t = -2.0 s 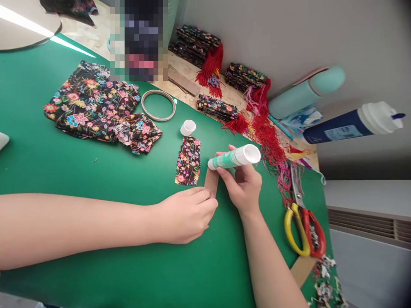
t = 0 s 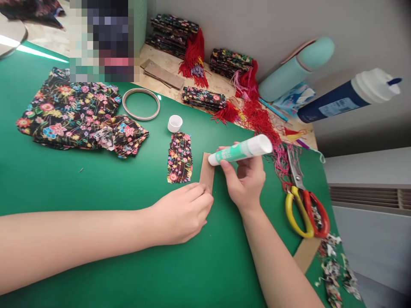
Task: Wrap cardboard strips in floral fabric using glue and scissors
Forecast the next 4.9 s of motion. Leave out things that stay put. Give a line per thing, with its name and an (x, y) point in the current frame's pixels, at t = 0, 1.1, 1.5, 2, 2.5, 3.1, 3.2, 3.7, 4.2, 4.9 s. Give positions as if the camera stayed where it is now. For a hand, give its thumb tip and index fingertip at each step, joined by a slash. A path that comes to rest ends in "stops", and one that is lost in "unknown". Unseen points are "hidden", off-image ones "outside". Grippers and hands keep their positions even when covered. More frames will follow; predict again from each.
white and green glue stick: (240, 151) (231, 157) (227, 163) (232, 160) (224, 166) (223, 169) (227, 167) (224, 174) (226, 166) (228, 172)
right hand: (219, 161)/(232, 145) (214, 168)/(220, 152) (212, 169)/(215, 154) (215, 170)/(217, 161) (213, 174)/(214, 165) (211, 178)/(213, 168) (213, 175)/(216, 164) (211, 179)/(212, 167) (213, 176)/(216, 163) (212, 180)/(214, 169)

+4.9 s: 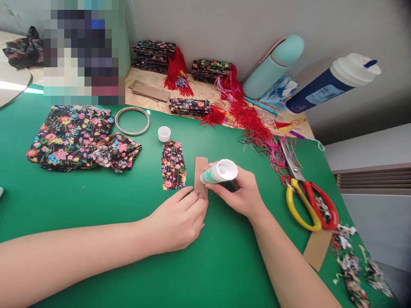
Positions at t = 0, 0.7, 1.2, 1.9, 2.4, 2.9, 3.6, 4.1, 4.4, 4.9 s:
white and green glue stick: (218, 174) (218, 179) (220, 173) (221, 184) (216, 179) (215, 184) (210, 187) (221, 178) (222, 177) (217, 186)
right hand: (204, 183)/(205, 173) (205, 186)/(204, 174) (208, 185)/(206, 175) (206, 191)/(206, 177) (207, 187)/(207, 173) (205, 191)/(203, 177) (203, 191)/(199, 178) (207, 189)/(205, 177) (209, 189)/(205, 178) (209, 192)/(205, 178)

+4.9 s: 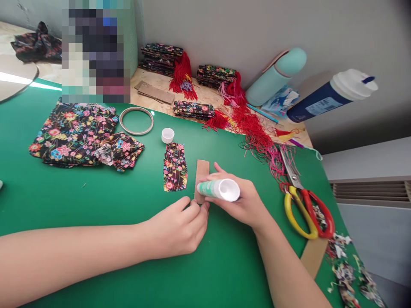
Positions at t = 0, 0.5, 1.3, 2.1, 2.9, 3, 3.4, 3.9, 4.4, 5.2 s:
white and green glue stick: (218, 189) (227, 188) (224, 181) (219, 195) (221, 190) (216, 197) (214, 194) (221, 195) (215, 194) (215, 203)
left hand: (200, 225)/(209, 212) (200, 224)/(209, 213) (201, 223)/(208, 213) (201, 224)/(205, 215) (202, 227)/(204, 217) (201, 226)/(205, 216) (201, 226)/(206, 215) (202, 228)/(205, 216) (200, 227)/(204, 216) (204, 240)/(200, 234)
right hand: (210, 195)/(207, 181) (211, 197)/(210, 185) (211, 192)/(210, 181) (210, 201)/(206, 188) (208, 199)/(206, 186) (207, 203)/(204, 188) (208, 200)/(204, 186) (207, 203)/(205, 187) (208, 201)/(204, 186) (208, 206)/(203, 193)

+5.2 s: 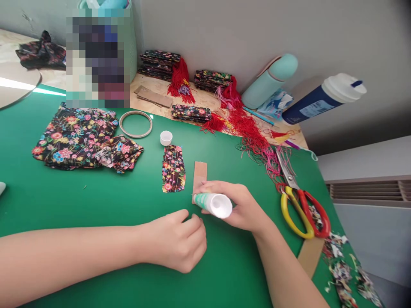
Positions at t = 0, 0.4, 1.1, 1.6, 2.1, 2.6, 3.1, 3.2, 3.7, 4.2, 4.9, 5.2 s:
white and green glue stick: (213, 204) (211, 200) (216, 195) (210, 205) (216, 203) (214, 201) (215, 209) (211, 207) (221, 202) (220, 196) stops
left hand: (201, 239)/(198, 234) (201, 238)/(197, 234) (202, 239)/(194, 238) stops
right hand: (205, 206)/(201, 194) (204, 206)/(200, 194) (205, 203)/(201, 191) (205, 208)/(199, 195) (205, 207)/(200, 195) (207, 207)/(202, 196) (208, 210)/(201, 201) (207, 208)/(200, 198) (208, 209)/(205, 198) (210, 205)/(206, 193) (211, 207)/(210, 197) (211, 204)/(210, 193)

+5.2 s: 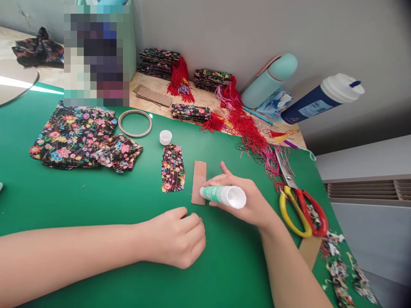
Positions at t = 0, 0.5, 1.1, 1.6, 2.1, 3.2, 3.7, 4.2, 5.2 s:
white and green glue stick: (222, 195) (222, 199) (222, 202) (220, 205) (210, 196) (210, 155) (214, 153) (219, 165) (214, 199)
right hand: (210, 204)/(210, 193) (210, 206)/(208, 194) (210, 210)/(206, 197) (209, 209)/(206, 199) (202, 201)/(196, 189) (202, 167)/(197, 159) (204, 164)/(203, 157) (206, 175)/(209, 167) (207, 217)/(205, 200)

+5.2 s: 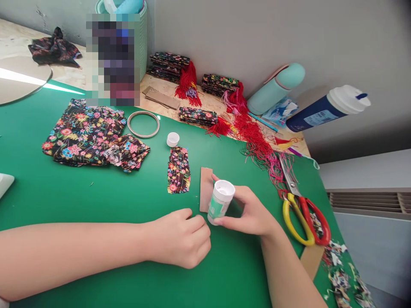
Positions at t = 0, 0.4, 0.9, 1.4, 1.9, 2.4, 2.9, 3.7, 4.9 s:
white and green glue stick: (220, 202) (249, 173) (225, 191) (160, 115) (161, 117) (168, 117) (175, 122) stops
brown cardboard strip: (205, 189) (205, 189) (205, 189) (205, 189) (205, 189) (205, 189) (205, 189) (211, 193) (213, 196)
small floral fabric strip: (179, 170) (179, 170) (179, 170) (179, 170) (179, 170) (179, 170) (179, 170) (181, 165) (235, 142)
left hand: (206, 238)/(199, 237) (205, 237)/(196, 240) (229, 210)/(226, 192) (167, 108)/(161, 114) (166, 112)/(163, 119) (177, 121)/(171, 120) (177, 129)/(179, 123) (176, 196)/(175, 191) (207, 212)/(226, 176)
right hand: (213, 219)/(211, 203) (253, 180)/(237, 172) (217, 205)/(244, 160) (219, 177)/(244, 155) (222, 176)/(239, 158) (220, 177)/(235, 157) (211, 222)/(218, 166) (206, 211)/(220, 162) (243, 142)/(247, 142)

